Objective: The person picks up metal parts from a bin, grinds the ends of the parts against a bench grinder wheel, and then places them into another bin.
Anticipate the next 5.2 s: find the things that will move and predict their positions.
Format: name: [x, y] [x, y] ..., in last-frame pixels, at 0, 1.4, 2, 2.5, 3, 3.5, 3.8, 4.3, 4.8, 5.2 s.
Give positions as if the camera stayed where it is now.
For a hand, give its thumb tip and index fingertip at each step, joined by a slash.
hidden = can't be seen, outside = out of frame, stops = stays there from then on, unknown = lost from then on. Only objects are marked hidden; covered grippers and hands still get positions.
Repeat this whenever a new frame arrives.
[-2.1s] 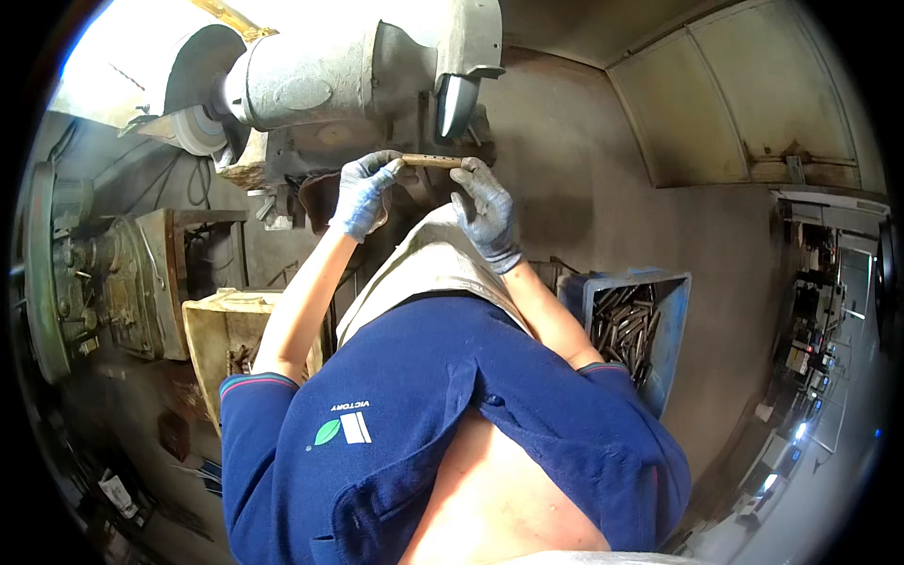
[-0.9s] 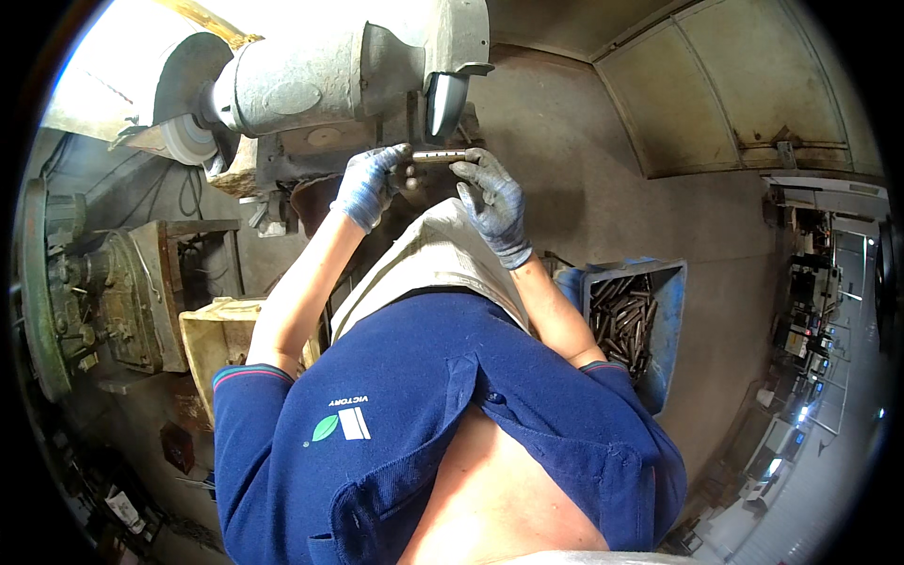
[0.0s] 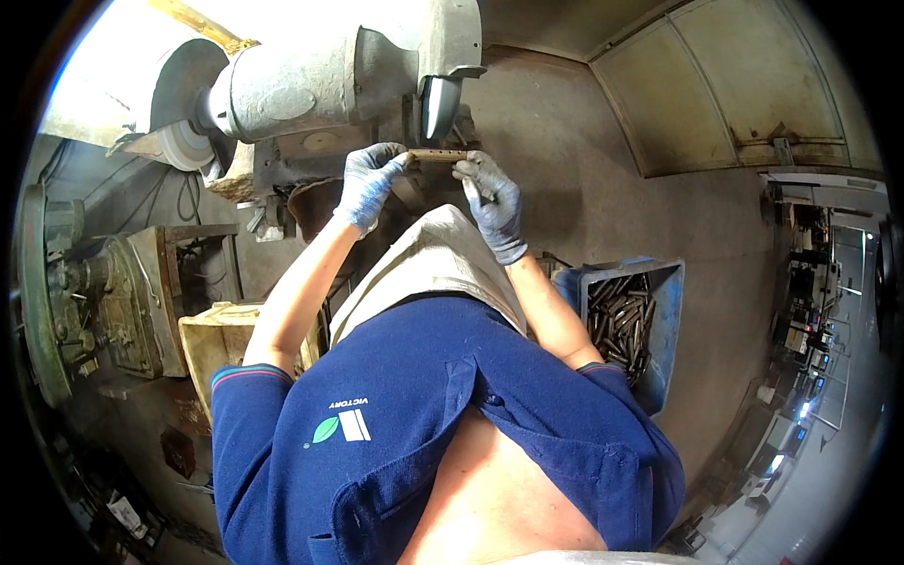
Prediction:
perforated metal tube: [436, 155] [436, 145] [414, 152] [443, 167] [438, 148] [440, 144] [412, 142] [485, 175] [642, 346] hidden
left hand: [407, 156]/[411, 156] [410, 142]/[415, 144] [385, 156]/[389, 153] [402, 176]/[407, 164] [410, 150]/[414, 149] [414, 137]/[418, 138] [389, 139]/[394, 141] [445, 172]/[450, 163] [432, 234]/[433, 233] [414, 238]/[416, 236]
right hand: [462, 182]/[462, 167] [459, 150]/[453, 163] [438, 177]/[435, 167] [458, 217]/[470, 184] [464, 168]/[460, 156] [470, 149]/[460, 156] [445, 146]/[435, 149] [486, 235]/[511, 199] [623, 349]/[636, 353] [559, 252]/[562, 245]

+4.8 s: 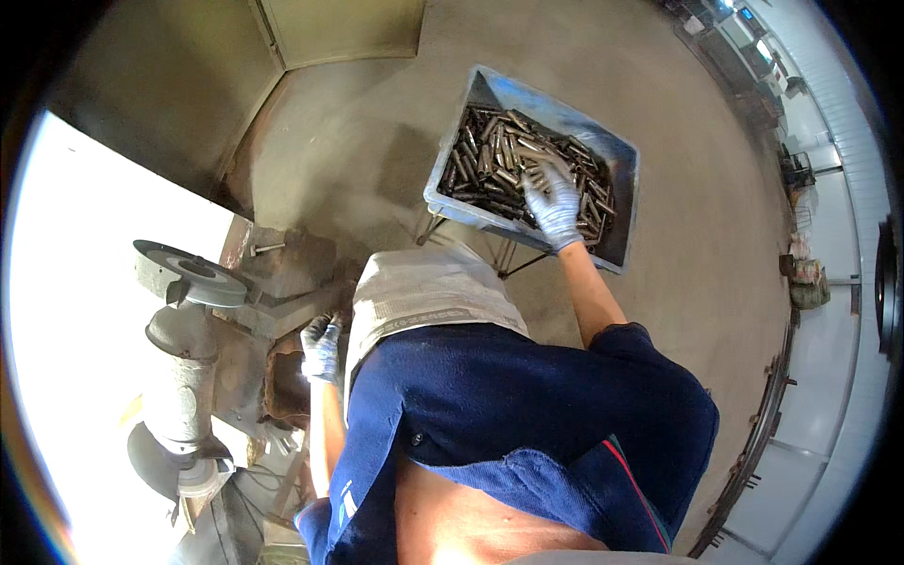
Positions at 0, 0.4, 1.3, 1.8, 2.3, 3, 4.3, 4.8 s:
perforated metal tube: hidden hidden hidden hidden [398, 466] [263, 399] [258, 287] [256, 303]
left hand: [337, 319]/[338, 316] [328, 341]/[331, 336] [396, 490]/[395, 489] [390, 489]/[388, 489] [386, 470]/[387, 469] [272, 421]/[263, 408] [254, 303]/[256, 297] [257, 315]/[256, 311]
right hand: [528, 177]/[540, 164] [393, 211]/[389, 204] [350, 282]/[349, 279] [355, 282]/[350, 277] [341, 309]/[337, 306] [291, 394]/[269, 391] [278, 275]/[270, 270] [270, 289]/[268, 286]

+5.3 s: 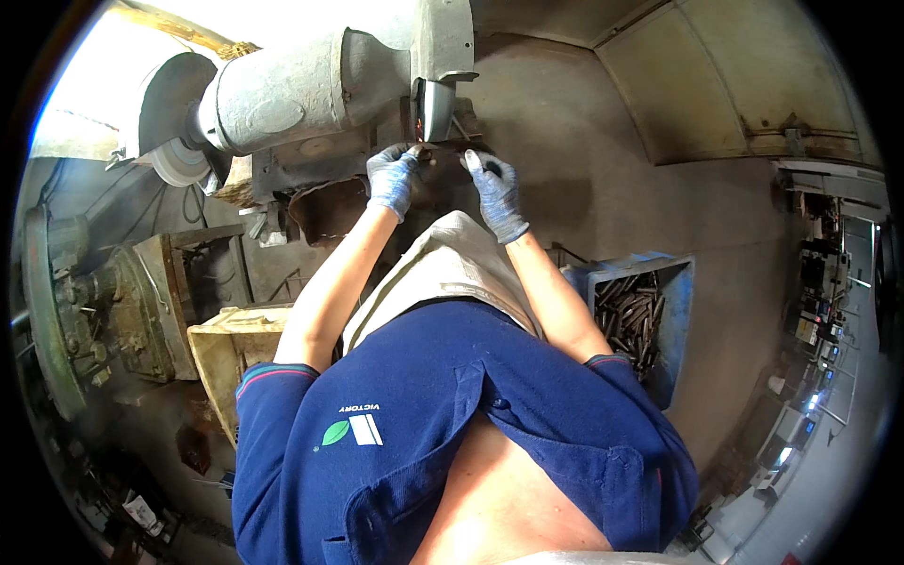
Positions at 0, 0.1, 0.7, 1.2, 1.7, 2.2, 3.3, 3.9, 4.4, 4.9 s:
perforated metal tube: [442, 147] [448, 146] [402, 146] [417, 174] [425, 172] [430, 159] [440, 145] [406, 144] [469, 189] [623, 323]
left hand: [419, 147]/[422, 147] [426, 144]/[429, 144] [380, 153]/[384, 151] [380, 187]/[385, 176] [385, 167]/[390, 168] [400, 169]/[403, 163] [415, 146]/[419, 146] [387, 150]/[388, 147] [429, 194]/[432, 180] [428, 231]/[428, 230]
right hand: [467, 155]/[464, 165] [472, 153]/[472, 167] [430, 165]/[427, 157] [441, 229]/[452, 188] [444, 222]/[453, 186] [456, 194]/[458, 171] [460, 156]/[459, 162] [432, 164]/[433, 153] [474, 250]/[502, 212] [604, 343]/[621, 339]

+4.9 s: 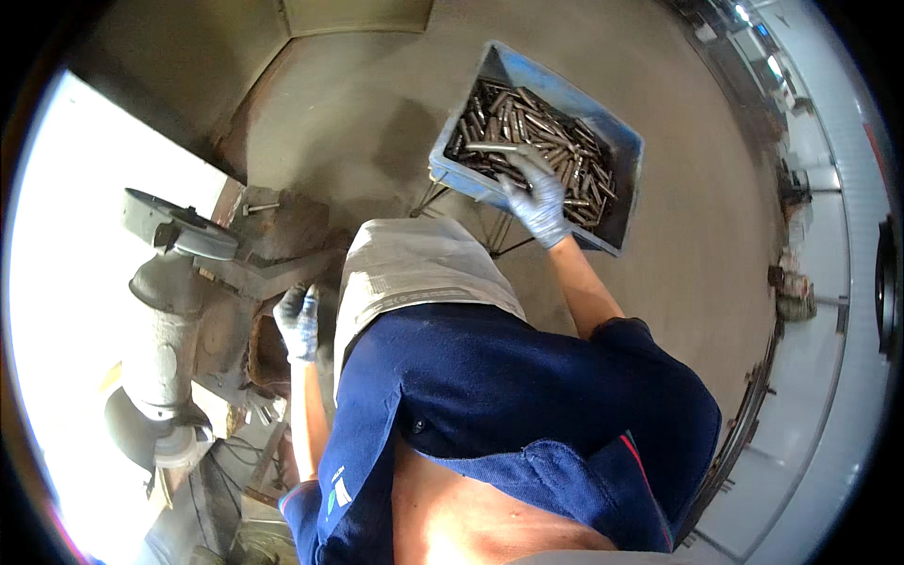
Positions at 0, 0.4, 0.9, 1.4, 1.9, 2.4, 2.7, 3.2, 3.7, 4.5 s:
perforated metal tube: hidden hidden hidden hidden hidden [290, 449] [261, 367] [261, 293] [255, 263] [249, 251]
left hand: [312, 289]/[312, 288] [305, 302]/[302, 298] [316, 475]/[307, 474] [385, 491]/[378, 490] [376, 458]/[375, 459] [295, 474]/[293, 460] [261, 389]/[267, 374] [250, 324]/[260, 318] [254, 288]/[254, 283] [245, 268]/[244, 264]
right hand: [504, 177]/[508, 158] [506, 144]/[509, 140] [365, 223]/[365, 222] [331, 236]/[335, 233] [357, 230]/[360, 227] [302, 337]/[288, 339] [292, 366]/[262, 355] [276, 276]/[269, 281] [271, 251]/[266, 253] [262, 231]/[262, 234]

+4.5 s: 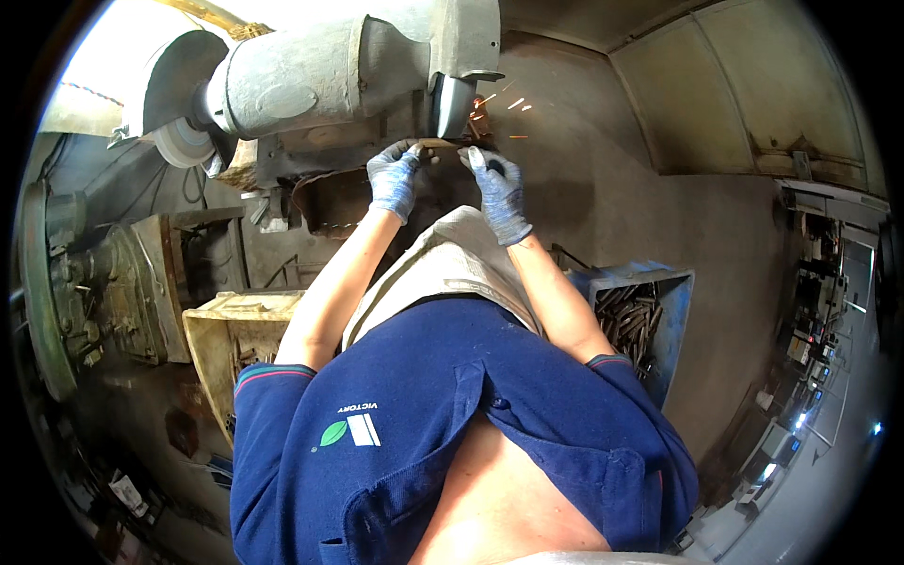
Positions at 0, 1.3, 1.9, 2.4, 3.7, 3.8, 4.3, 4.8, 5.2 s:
perforated metal tube: [441, 144] [413, 138] [425, 173] [432, 173] [429, 140] [419, 139] [440, 139] [439, 162] [525, 205]
left hand: [419, 145]/[421, 141] [392, 139]/[395, 137] [388, 181]/[393, 171] [390, 169]/[398, 168] [408, 142]/[410, 140] [400, 143]/[401, 141] [417, 139]/[419, 139] [405, 169]/[405, 158] [457, 194]/[462, 178]
right hand: [470, 154]/[465, 153] [444, 147]/[434, 154] [448, 216]/[456, 188] [453, 223]/[464, 192] [456, 156]/[453, 156] [448, 157]/[445, 156] [467, 153]/[462, 157] [458, 194]/[464, 177] [520, 258]/[549, 232]

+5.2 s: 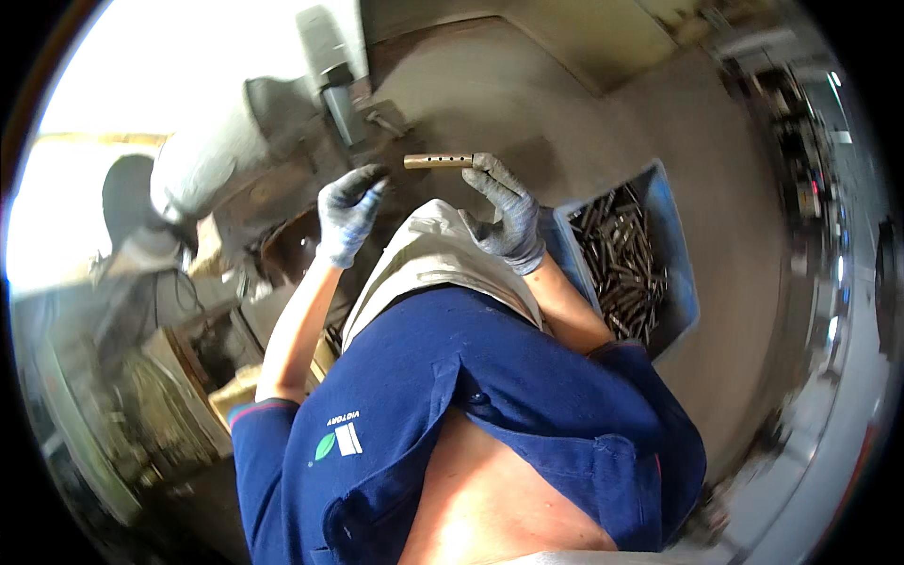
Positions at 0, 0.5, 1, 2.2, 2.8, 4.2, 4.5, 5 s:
perforated metal tube: [438, 161] [645, 270] hidden hidden hidden hidden hidden hidden
perforated metal tube: hidden hidden hidden hidden [258, 360] [338, 212] [355, 200] [361, 178]
left hand: [382, 185]/[381, 170] [356, 233]/[356, 223] [298, 279]/[301, 274] [281, 411]/[281, 413] [248, 384]/[251, 371] [321, 233]/[327, 219] [338, 220]/[343, 207] [331, 196]/[335, 186]
right hand: [459, 210]/[471, 173] [642, 291]/[651, 289] [507, 205]/[506, 205] [466, 203]/[466, 198] [367, 252]/[352, 246] [370, 222]/[360, 205] [380, 209]/[375, 196] [389, 188]/[383, 180]

